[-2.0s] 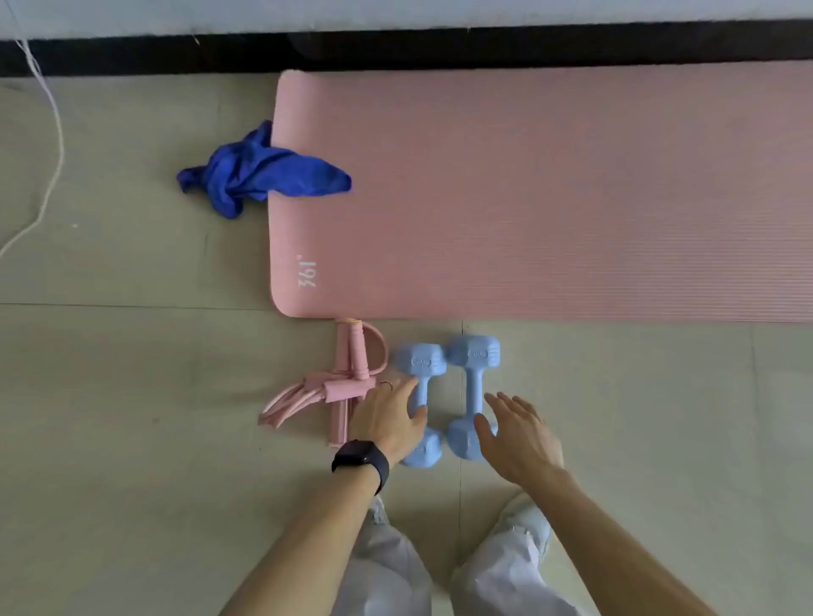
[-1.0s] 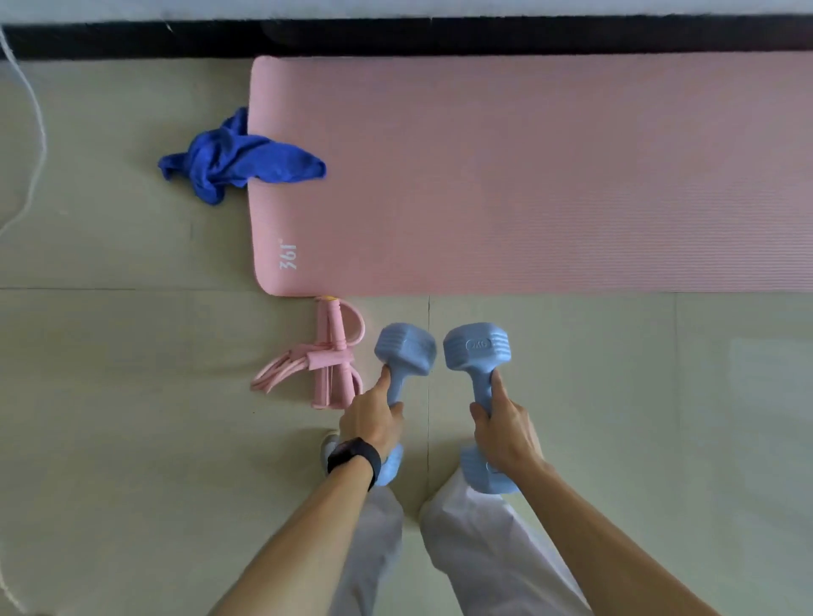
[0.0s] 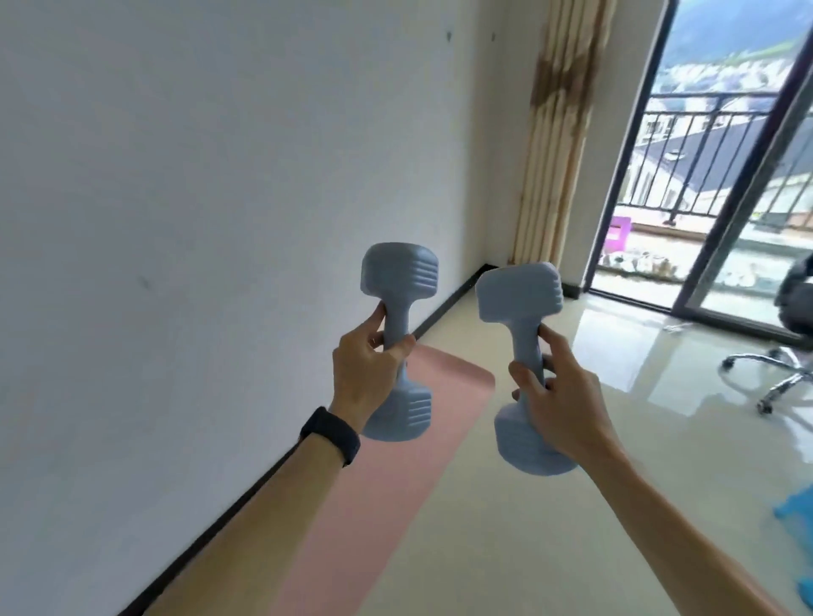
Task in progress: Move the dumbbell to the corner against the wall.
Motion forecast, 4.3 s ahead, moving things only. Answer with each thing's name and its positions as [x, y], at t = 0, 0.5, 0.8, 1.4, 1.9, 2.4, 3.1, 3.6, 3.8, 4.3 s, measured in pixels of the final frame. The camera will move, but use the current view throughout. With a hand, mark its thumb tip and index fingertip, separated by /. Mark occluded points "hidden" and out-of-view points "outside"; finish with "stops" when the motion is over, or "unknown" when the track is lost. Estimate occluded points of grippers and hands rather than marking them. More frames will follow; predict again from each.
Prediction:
light blue dumbbell: [396, 340] [591, 193] [613, 164] [586, 157] [581, 174] [571, 191] [566, 259] [550, 300] stops
light blue dumbbell: [530, 366] [746, 213] [741, 185] [655, 164] [631, 169] [608, 191] [588, 259] [570, 301] stops
left hand: [412, 335]/[398, 299] [591, 201]/[575, 170] [610, 171]/[598, 148] [585, 168]/[586, 153] [583, 178]/[581, 180] [575, 192]/[576, 189] [572, 250]/[571, 251] [557, 291]/[556, 291] stops
right hand: [516, 364]/[529, 326] [712, 226]/[734, 192] [717, 199]/[735, 174] [650, 179]/[658, 168] [627, 181]/[629, 174] [605, 196]/[608, 195] [587, 254]/[588, 256] [569, 296]/[570, 296] stops

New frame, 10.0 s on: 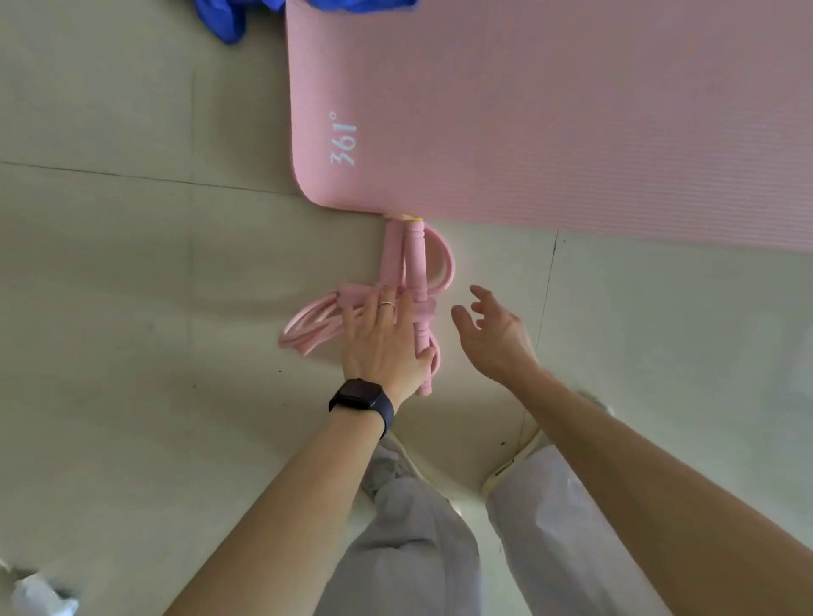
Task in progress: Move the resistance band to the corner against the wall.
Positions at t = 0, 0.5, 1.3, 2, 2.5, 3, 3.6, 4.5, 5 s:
left hand: [429, 342]/[406, 287] [402, 357]/[377, 300] unknown
right hand: [458, 305]/[473, 284] [454, 316]/[453, 281] unknown

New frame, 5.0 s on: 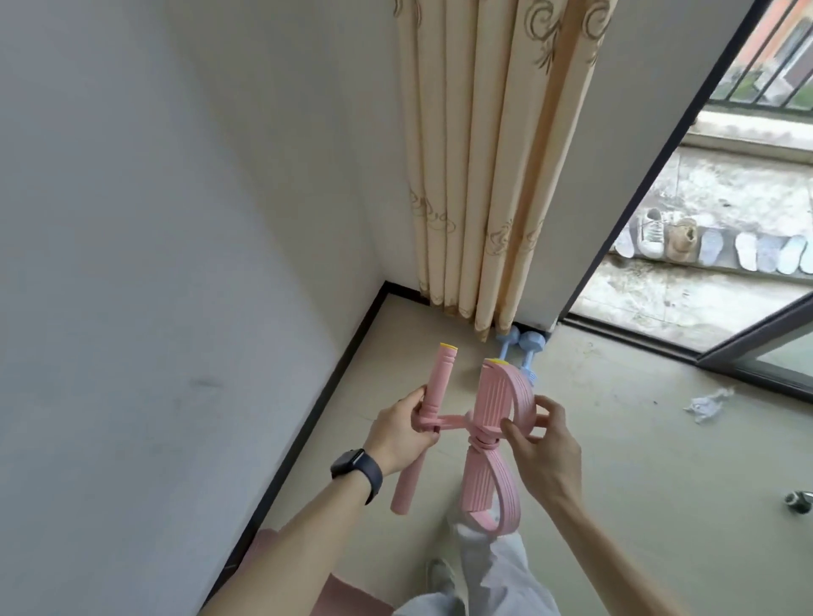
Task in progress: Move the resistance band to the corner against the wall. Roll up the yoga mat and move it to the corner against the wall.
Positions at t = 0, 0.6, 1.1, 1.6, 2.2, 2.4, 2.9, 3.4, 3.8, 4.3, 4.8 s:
pink pedal resistance band: [466, 427] [442, 282] [437, 303] [435, 344] [434, 344] [434, 347] [436, 346] [449, 328] [443, 324] stops
left hand: [438, 435]/[435, 389] [427, 342]/[426, 317] [431, 337]/[442, 322] [430, 374]/[446, 374] [419, 363]/[413, 360] [417, 369]/[407, 362] [417, 365]/[412, 359] [435, 339]/[432, 333] [427, 349]/[421, 340] [407, 312]/[410, 305] [353, 227]/[353, 214]
right hand: [505, 421]/[530, 399] [462, 334]/[478, 333] [451, 354]/[461, 356] [444, 398]/[450, 397] [460, 370]/[468, 385] [462, 380]/[461, 385] [457, 380]/[462, 380] [474, 349]/[478, 355] [464, 355]/[478, 355] [436, 307]/[438, 304] [396, 211]/[396, 204]

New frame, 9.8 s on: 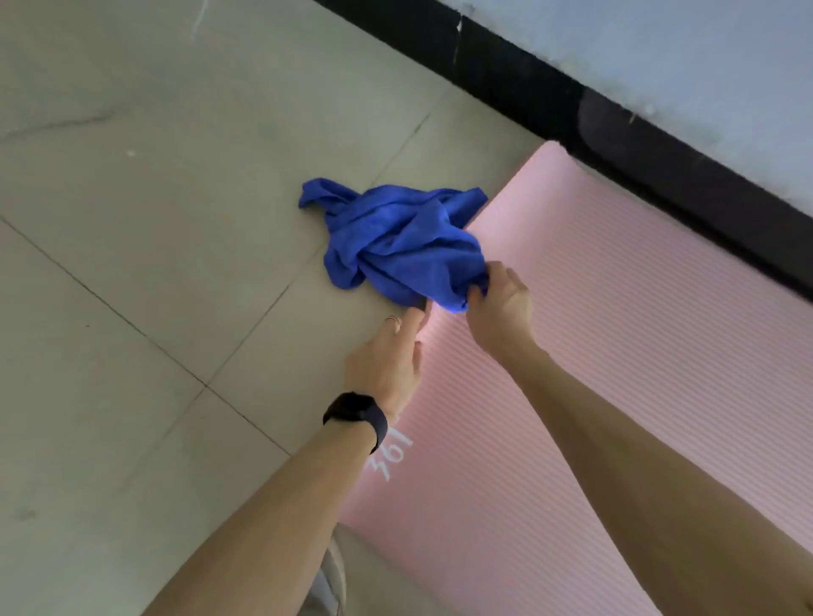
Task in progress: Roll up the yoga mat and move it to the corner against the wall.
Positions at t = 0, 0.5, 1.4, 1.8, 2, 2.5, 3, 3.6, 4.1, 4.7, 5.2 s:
pink yoga mat: [597, 394] [610, 415] [631, 430] [647, 441] [663, 457] [672, 482] [706, 516] [761, 547] outside outside outside
left hand: [413, 342]/[417, 317] [454, 351]/[444, 344] [475, 378]/[468, 348] [484, 365]/[484, 339] [517, 391]/[522, 358] [543, 402]/[534, 346] [581, 453]/[599, 391] [627, 470]/[624, 404] [680, 478]/[680, 417] [723, 515]/[764, 477] outside
right hand: [479, 287]/[481, 284] [457, 256]/[469, 203] [505, 269]/[537, 248] [517, 284]/[566, 230] [552, 319]/[543, 279] [560, 293]/[576, 258] [640, 358]/[643, 317] [685, 384]/[684, 339] [737, 409]/[744, 362] [807, 433]/outside outside

